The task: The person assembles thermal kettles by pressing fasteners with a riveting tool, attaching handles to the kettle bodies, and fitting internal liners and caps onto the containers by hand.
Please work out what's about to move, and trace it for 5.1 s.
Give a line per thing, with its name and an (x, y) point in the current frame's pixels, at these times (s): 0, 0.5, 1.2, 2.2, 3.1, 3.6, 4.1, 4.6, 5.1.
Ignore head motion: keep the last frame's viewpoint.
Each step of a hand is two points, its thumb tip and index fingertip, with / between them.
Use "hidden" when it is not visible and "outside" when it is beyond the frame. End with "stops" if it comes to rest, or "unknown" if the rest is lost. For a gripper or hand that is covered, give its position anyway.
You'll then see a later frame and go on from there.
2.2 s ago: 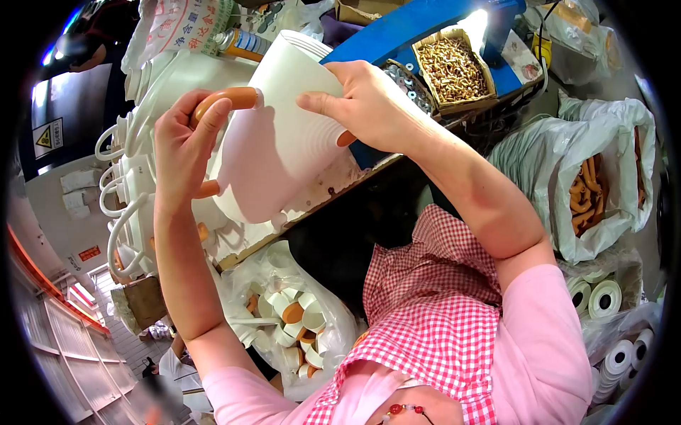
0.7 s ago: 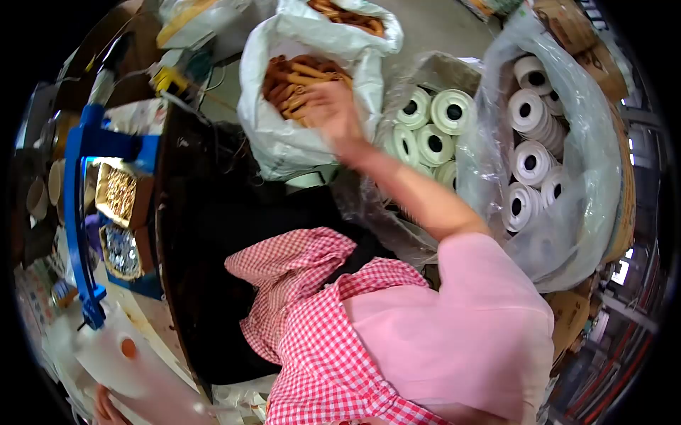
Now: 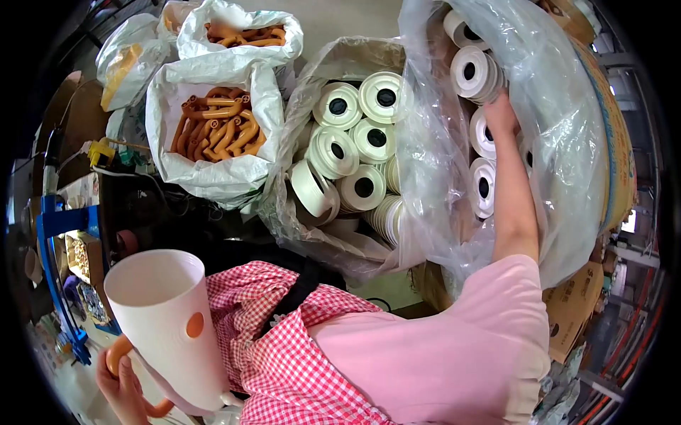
white kettle with orange side handle: (170, 329) (161, 324) (178, 336) (154, 345) outside stops
round white base cap: (471, 72) (467, 69) (94, 335) (103, 345) outside outside stops
white kettle body with loop handle: hidden hidden (84, 381) (84, 381) (84, 381) (80, 385) (170, 403) (221, 370) (232, 364)
left hand: (118, 351)/(117, 346) (109, 346)/(104, 338) (180, 399)/(180, 401) (176, 389)/(162, 384) outside outside outside outside outside
right hand: (481, 104)/(490, 97) (461, 89)/(461, 81) (113, 350)/(77, 334) (88, 381)/(80, 346) (132, 377)/(128, 371) unknown

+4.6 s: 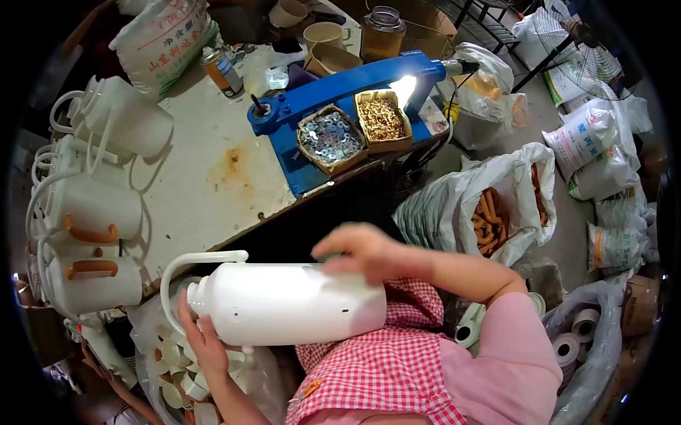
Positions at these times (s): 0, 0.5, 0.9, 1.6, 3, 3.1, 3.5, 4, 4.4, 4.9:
white kettle body with loop handle: (289, 304) (299, 311) (304, 309) (306, 303) (305, 308) (305, 308) (304, 304) (306, 301) (303, 298) (201, 202)
small brass rivet: hidden hidden (343, 117) (254, 92) (255, 92) (255, 92) (255, 92) (255, 92) (255, 92) hidden
small silver washer: hidden hidden hidden hidden hidden (312, 144) (322, 136) (243, 89) (244, 93) hidden
left hand: (202, 314)/(187, 293) (192, 304)/(192, 286) (196, 302)/(193, 282) (192, 298)/(192, 281) (192, 293)/(195, 274) (192, 294)/(195, 276) (194, 293)/(195, 275) (193, 295)/(195, 279) (192, 294)/(192, 280) (116, 267)/(123, 253)
right hand: (330, 270)/(320, 251) (375, 115)/(371, 111) (344, 114)/(345, 109) (255, 88)/(251, 85) (318, 147)/(316, 141) (320, 145)/(318, 141) (329, 140)/(327, 136) (258, 91)/(257, 90) (260, 91)/(253, 91) (214, 152)/(218, 136)

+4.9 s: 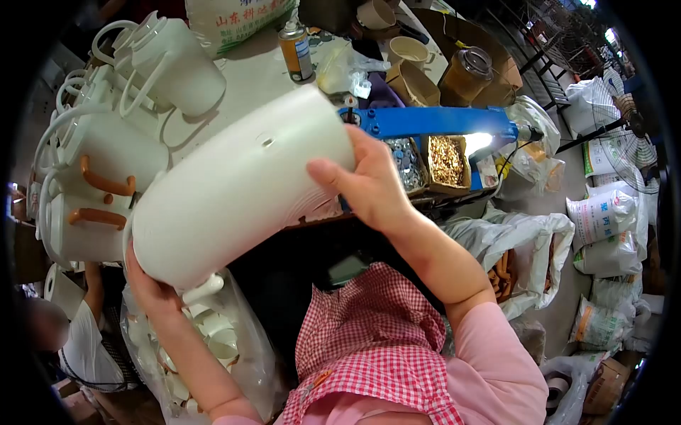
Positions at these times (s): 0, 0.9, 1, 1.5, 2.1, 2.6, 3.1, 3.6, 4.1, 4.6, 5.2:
white kettle body with loop handle: (243, 186) (384, 121) (383, 120) (390, 118) (424, 129) (388, 120) (378, 115) (390, 118) (406, 128) (375, 141) (366, 145)
curved orange handle: hidden hidden hidden hidden hidden hidden hidden (532, 271) (527, 201) (389, 81) (389, 87)
left hand: (133, 236)/(144, 220) (270, 116)/(284, 111) (270, 115)/(285, 109) (275, 109)/(287, 106) (360, 106)/(354, 78) (338, 90)/(336, 73) (327, 87)/(324, 72) (340, 89)/(335, 74) (368, 122)/(351, 82) (364, 119)/(336, 85) (362, 123)/(338, 94)
right hand: (310, 162)/(309, 140) (481, 120)/(477, 108) (480, 119)/(476, 107) (485, 116)/(479, 104) (480, 116)/(476, 111) (509, 274)/(509, 273) (493, 258)/(507, 252) (525, 263)/(530, 267) (528, 196)/(525, 172) (341, 90)/(360, 85) (345, 84)/(366, 85)

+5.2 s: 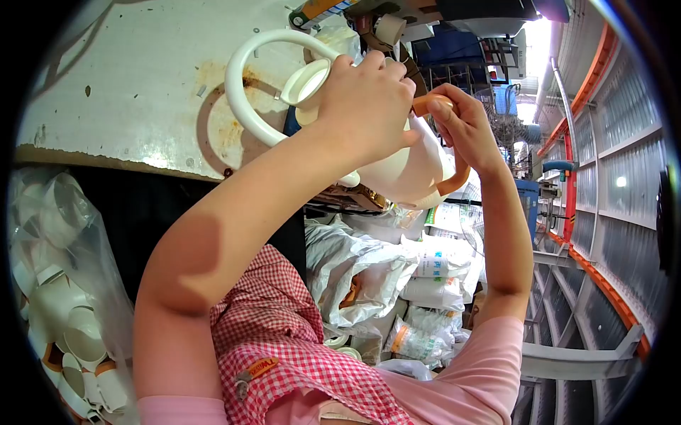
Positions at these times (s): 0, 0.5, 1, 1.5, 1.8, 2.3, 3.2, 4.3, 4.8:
white kettle body with loop handle: (388, 149) (402, 152) (409, 158) (410, 153) (423, 162) (248, 130) (254, 150) (263, 155) (344, 113)
curved orange handle: (452, 133) (447, 120) (453, 121) (467, 142) (469, 118) outside (212, 61) (215, 79) outside
small brass rivet: hidden hidden hidden hidden hidden hidden (396, 181) (407, 107) (425, 116)
left hand: (403, 132)/(397, 92) (406, 130)/(402, 90) (413, 136)/(416, 95) (460, 151)/(452, 122) (462, 123)/(453, 112) outside (163, 85)/(143, 71) (170, 116)/(152, 87) (229, 6)/outside
right hand: (428, 101)/(422, 107) (424, 111)/(434, 107) (422, 116)/(434, 113) (448, 172)/(441, 166) (457, 181)/(449, 175) (388, 177)/(383, 175) (390, 181)/(393, 178) (404, 110)/(403, 109) (399, 159)/(375, 140)

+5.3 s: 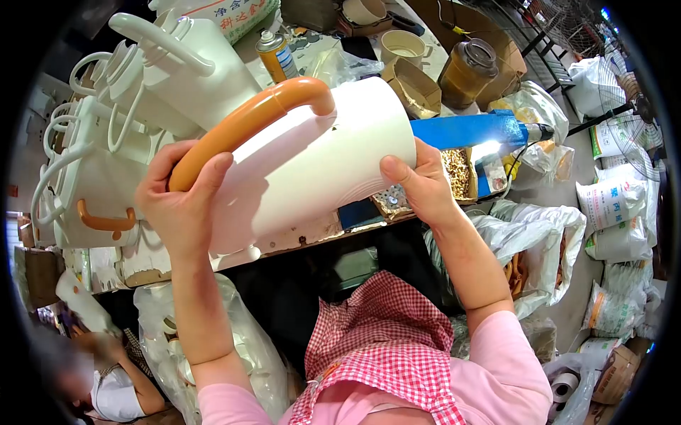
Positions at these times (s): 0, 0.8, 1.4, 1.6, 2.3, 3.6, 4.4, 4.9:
white kettle body with loop handle: (303, 165) (353, 192) (362, 197) (365, 193) (366, 196) (444, 353) (428, 362) (405, 348)
curved orange handle: (243, 120) (285, 103) (300, 113) (298, 115) (298, 115) (381, 334) (388, 367) (388, 363)
round white base cap: hidden hidden hidden hidden hidden (518, 355) (480, 306) (473, 293)
left hand: (224, 152)/(204, 146) (325, 109)/(302, 110) (336, 124)/(313, 120) (333, 125)/(310, 120) (317, 124)/(293, 121) (378, 362)/(381, 341) (381, 383)/(378, 370) (379, 378)/(375, 363)
right hand: (386, 159)/(370, 139) (382, 153)/(362, 145) (383, 147)/(362, 137) (381, 147)/(362, 136) (387, 147)/(365, 142) (513, 349)/(513, 348) (481, 337)/(488, 305) (504, 288)/(487, 270)

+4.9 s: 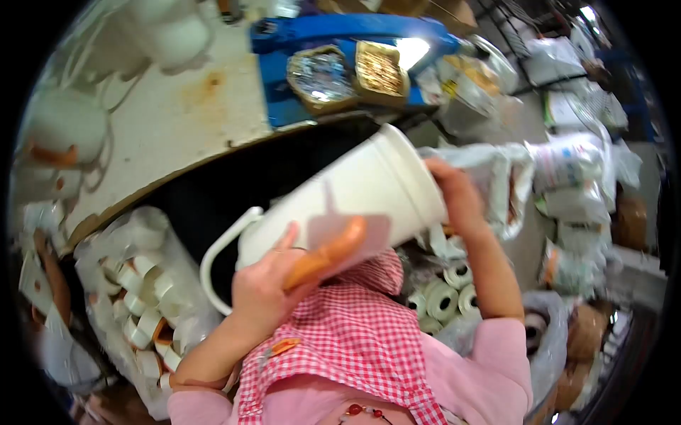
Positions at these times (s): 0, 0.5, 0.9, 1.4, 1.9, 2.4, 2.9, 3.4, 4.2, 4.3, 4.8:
white kettle body with loop handle: (335, 212) (48, 235) (33, 201) (41, 183) stops
curved orange handle: (322, 256) (102, 249) (51, 187) (49, 205) (49, 205) (49, 205) hidden hidden hidden hidden hidden
round white base cap: (413, 175) (176, 173) (83, 202) (86, 198) (90, 193) (90, 193) (90, 193) (90, 193) hidden hidden hidden
white kettle body with loop handle: (170, 30) (170, 30) (170, 30) (137, 76) (272, 241) (276, 233) (282, 229) (286, 223) (254, 239) (257, 239) (260, 238)
small brass rivet: hidden hidden hidden hidden hidden hidden (383, 69) (281, 10) (275, 12) stops
small silver washer: hidden hidden hidden hidden hidden hidden hidden hidden hidden (309, 73) (301, 60)
left hand: (316, 282)/(306, 255) (83, 245)/(79, 228) (64, 188)/(61, 182) (87, 187)/(68, 157) (240, 262)/(217, 200) (187, 203)/(185, 180) (178, 211)/(177, 185) (181, 200)/(176, 177) (144, 216)/(149, 208) (142, 216)/(148, 207) (147, 211)/(152, 203)
right hand: (446, 161)/(424, 150) (400, 127)/(364, 131) (233, 116)/(230, 106) (103, 16)/(117, 14) (297, 132)/(295, 128) (372, 72)/(376, 71) (382, 69)/(383, 65) (283, 6)/(283, 1) (305, 60)/(305, 62) (310, 75)/(313, 75) (308, 60)/(306, 55)

